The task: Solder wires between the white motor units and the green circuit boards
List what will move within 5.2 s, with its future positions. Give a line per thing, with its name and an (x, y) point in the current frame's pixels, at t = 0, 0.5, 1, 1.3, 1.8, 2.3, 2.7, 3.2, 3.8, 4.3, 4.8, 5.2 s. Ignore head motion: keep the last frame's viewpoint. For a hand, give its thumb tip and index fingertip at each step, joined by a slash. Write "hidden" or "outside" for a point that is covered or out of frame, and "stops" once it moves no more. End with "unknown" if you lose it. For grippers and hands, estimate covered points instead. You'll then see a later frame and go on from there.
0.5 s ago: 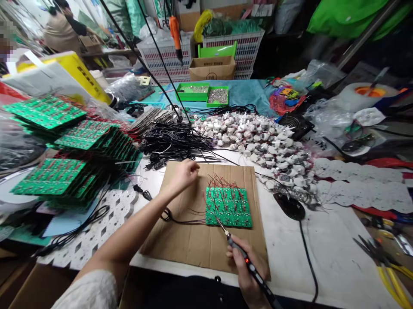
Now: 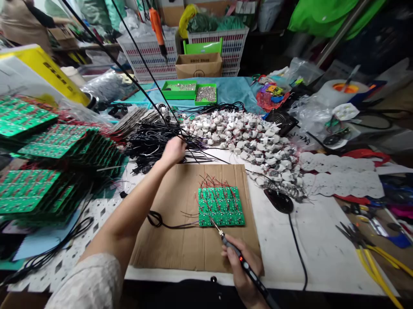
soldering iron: (239, 256) (244, 259) (248, 257) (239, 248) (222, 233) (221, 231) (218, 234) (228, 248) (229, 253) stops
left hand: (182, 144)/(183, 144) (178, 189)/(184, 189) (204, 208)/(204, 210) (204, 212)/(204, 214) (202, 217)/(199, 219) (202, 218)/(200, 221) (198, 217)/(196, 219) (196, 208)/(195, 212) stops
right hand: (231, 246)/(225, 238) (234, 247)/(228, 237) (237, 243)/(232, 233) (226, 232)/(223, 221) (209, 218)/(208, 208) (207, 216)/(208, 205) (205, 217)/(205, 207) (217, 234)/(216, 222) (217, 241)/(214, 233) (216, 241)/(212, 233) stops

